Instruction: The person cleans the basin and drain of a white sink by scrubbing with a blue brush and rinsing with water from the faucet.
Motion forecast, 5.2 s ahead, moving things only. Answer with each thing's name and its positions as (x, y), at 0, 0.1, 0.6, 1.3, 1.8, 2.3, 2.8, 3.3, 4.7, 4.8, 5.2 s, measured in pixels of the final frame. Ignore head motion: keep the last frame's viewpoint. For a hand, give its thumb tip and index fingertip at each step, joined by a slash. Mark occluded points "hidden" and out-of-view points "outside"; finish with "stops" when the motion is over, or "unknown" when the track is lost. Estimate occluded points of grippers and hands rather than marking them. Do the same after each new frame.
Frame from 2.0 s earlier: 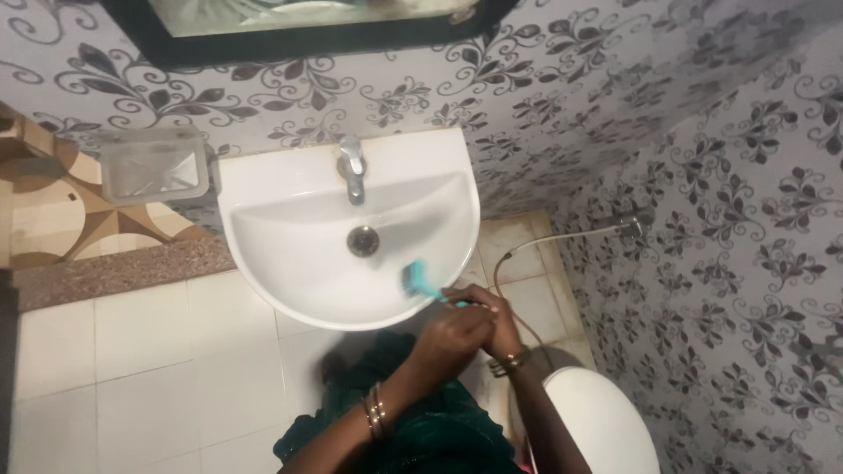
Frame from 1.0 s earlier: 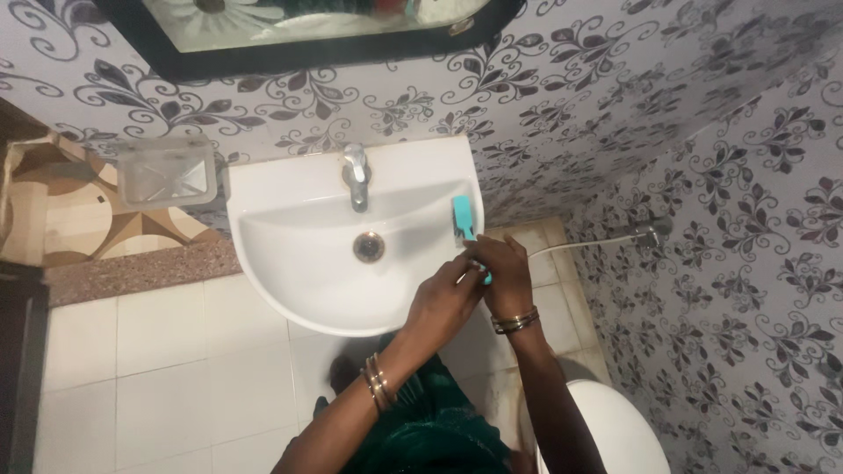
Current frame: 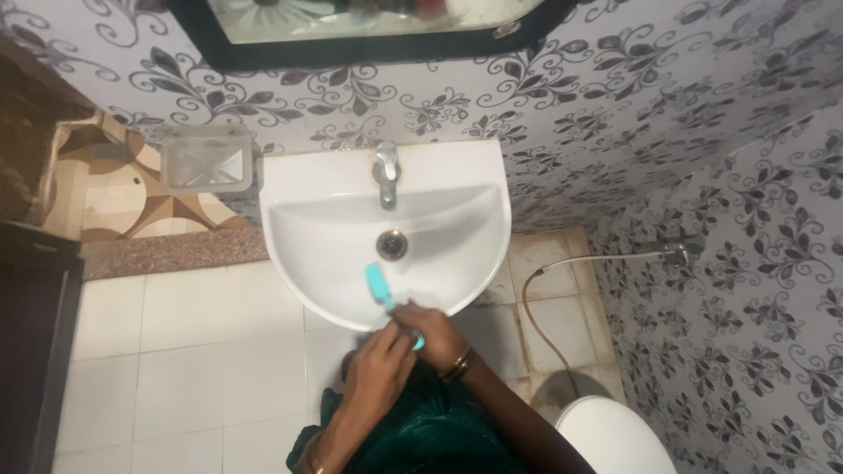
turquoise blue scrub brush: (385, 296) (370, 298) (372, 287) (354, 269) (358, 276) (415, 273) (432, 265) (364, 273) (407, 270) (401, 270) (394, 269)
left hand: (411, 356)/(414, 337) (401, 362)/(398, 346) (403, 328)/(401, 313) (380, 328)/(381, 312) (371, 334)/(377, 316) (402, 332)/(403, 317) (401, 320)/(406, 304) (387, 309)/(380, 290) (393, 314)/(395, 298) (389, 312)/(390, 299) (389, 318)/(390, 303)
right hand: (404, 327)/(390, 305) (389, 332)/(374, 315) (390, 307)/(384, 296) (375, 320)/(360, 285) (373, 330)/(361, 298) (401, 323)/(398, 301) (417, 303)/(405, 290) (392, 302)/(378, 282) (408, 300)/(394, 286) (399, 301)/(388, 286) (401, 306)/(387, 286)

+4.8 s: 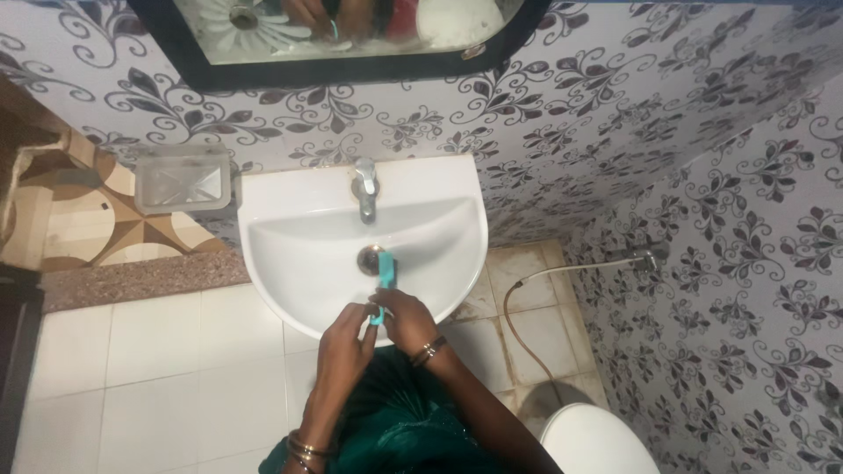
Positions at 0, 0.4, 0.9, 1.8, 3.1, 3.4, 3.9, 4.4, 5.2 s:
turquoise blue scrub brush: (385, 280) (377, 279) (385, 282) (388, 287) (365, 273) (359, 295) (346, 310) (348, 300) (334, 272)
left hand: (374, 321)/(374, 308) (373, 328)/(375, 313) (383, 340)/(385, 322) (390, 334)/(391, 315) (383, 316)/(385, 296) (383, 347)/(385, 329) (380, 353)/(383, 341) (382, 348)/(385, 331) (356, 312)/(365, 305)
right hand: (383, 312)/(372, 297) (385, 317)/(371, 297) (387, 323)/(379, 305) (394, 319)/(388, 309) (379, 303)/(368, 288) (377, 333)/(366, 307) (378, 345)/(362, 320) (385, 333)/(366, 309) (363, 304)/(348, 284)

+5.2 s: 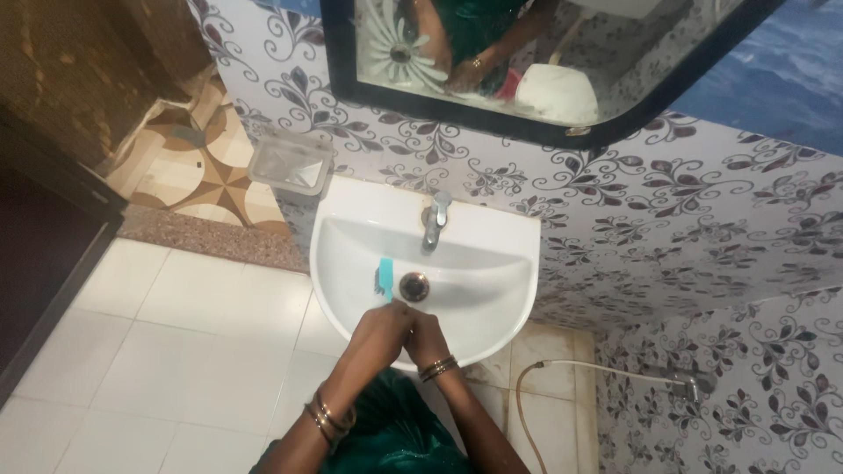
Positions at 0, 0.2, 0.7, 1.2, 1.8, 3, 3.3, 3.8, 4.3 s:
turquoise blue scrub brush: (387, 287) (391, 319) (391, 309) (391, 305) (398, 314) (404, 313) (406, 308) (394, 307) (393, 305)
left hand: (395, 329)/(406, 326) (400, 368)/(410, 359) (407, 350)/(414, 343) (408, 347)/(421, 330) (414, 363)/(418, 357) (409, 361)/(413, 353) (413, 352)/(414, 348) (422, 346)/(430, 339) (421, 345)/(420, 339)
right hand: (402, 325)/(395, 303) (408, 368)/(400, 348) (415, 349)/(404, 318) (412, 331)/(404, 312) (405, 361)/(406, 325) (411, 360)/(404, 340) (409, 348)/(408, 336) (427, 343)/(417, 324) (425, 337)/(413, 320)

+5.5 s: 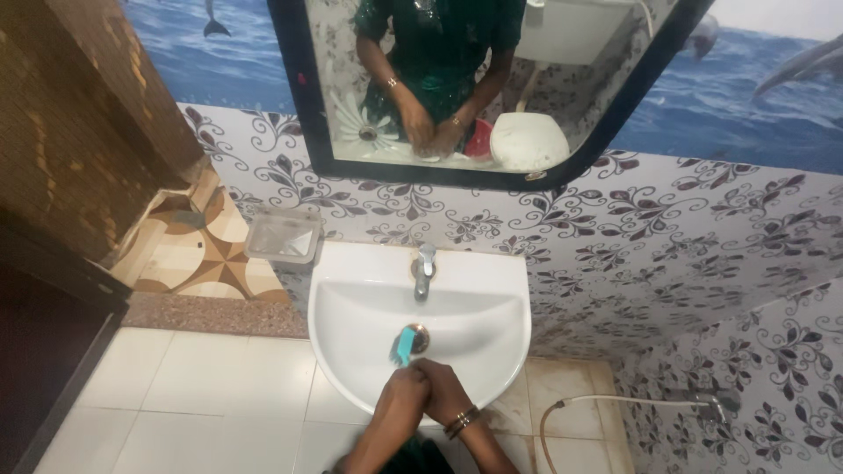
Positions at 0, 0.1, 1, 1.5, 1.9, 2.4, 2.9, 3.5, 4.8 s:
left hand: (420, 391)/(423, 394) (417, 387)/(421, 389) (411, 416)/(415, 410) (414, 409)/(416, 412) (414, 401)/(415, 405) (420, 399)/(422, 403) (423, 389)/(425, 393) (416, 402)/(416, 400) (416, 409)/(417, 413)
right hand: (411, 388)/(411, 369) (413, 378)/(411, 363) (405, 407)/(403, 384) (408, 403)/(405, 390) (409, 390)/(407, 378) (411, 394)/(409, 378) (414, 382)/(410, 365) (409, 383)/(405, 368) (409, 404)/(409, 389)

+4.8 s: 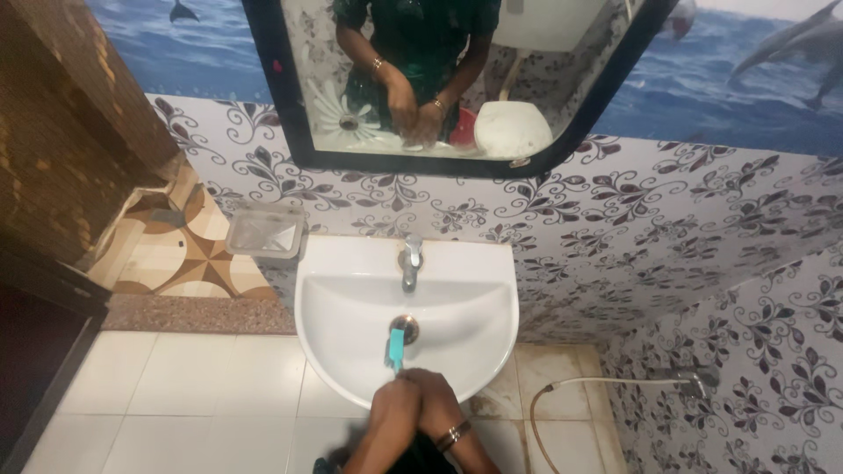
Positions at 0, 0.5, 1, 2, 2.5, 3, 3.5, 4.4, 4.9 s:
turquoise blue scrub brush: (396, 358) (402, 356) (402, 348) (418, 339) (417, 347) (418, 358) (416, 363) (416, 340) (423, 351)
left hand: (408, 398)/(409, 401) (405, 402)/(406, 403) (408, 390)/(410, 393) (419, 393)/(419, 389) (413, 405)/(415, 399) (416, 417)/(417, 411) (409, 422)/(411, 418) (416, 391)/(418, 392) (415, 403)/(417, 399)
right hand: (400, 392)/(399, 378) (402, 396)/(403, 386) (402, 377)/(405, 373) (413, 377)/(415, 366) (411, 385)/(414, 377) (414, 407)/(413, 382) (411, 413)/(410, 394) (416, 380)/(413, 363) (420, 397)/(416, 376)

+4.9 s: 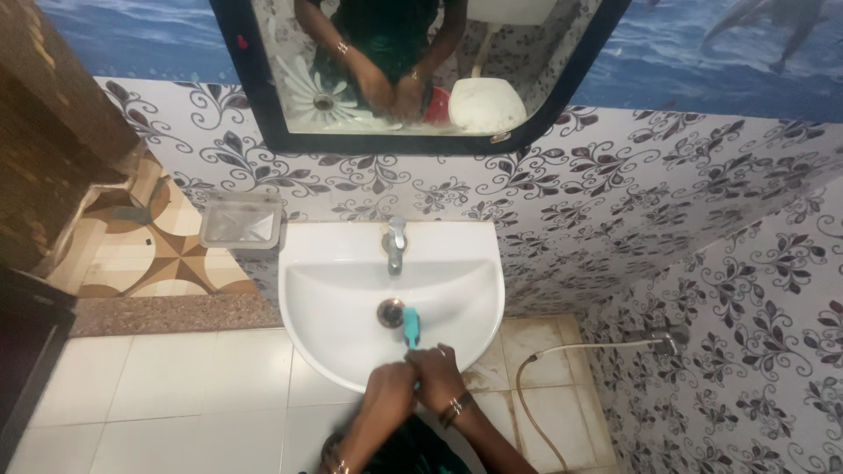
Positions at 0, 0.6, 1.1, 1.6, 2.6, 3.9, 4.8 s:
turquoise blue scrub brush: (412, 337) (407, 336) (398, 343) (387, 351) (375, 335) (374, 346) (383, 321)
left hand: (408, 388)/(410, 384) (408, 391)/(405, 390) (401, 405)/(399, 403) (388, 408)/(388, 406) (396, 381)/(398, 384) (384, 403)/(385, 404) (382, 379)/(386, 376)
right hand: (413, 381)/(407, 362) (404, 384)/(402, 362) (395, 391)/(392, 375) (384, 394)/(387, 385) (383, 373)/(381, 359) (388, 392)/(379, 371) (383, 371)/(378, 351)

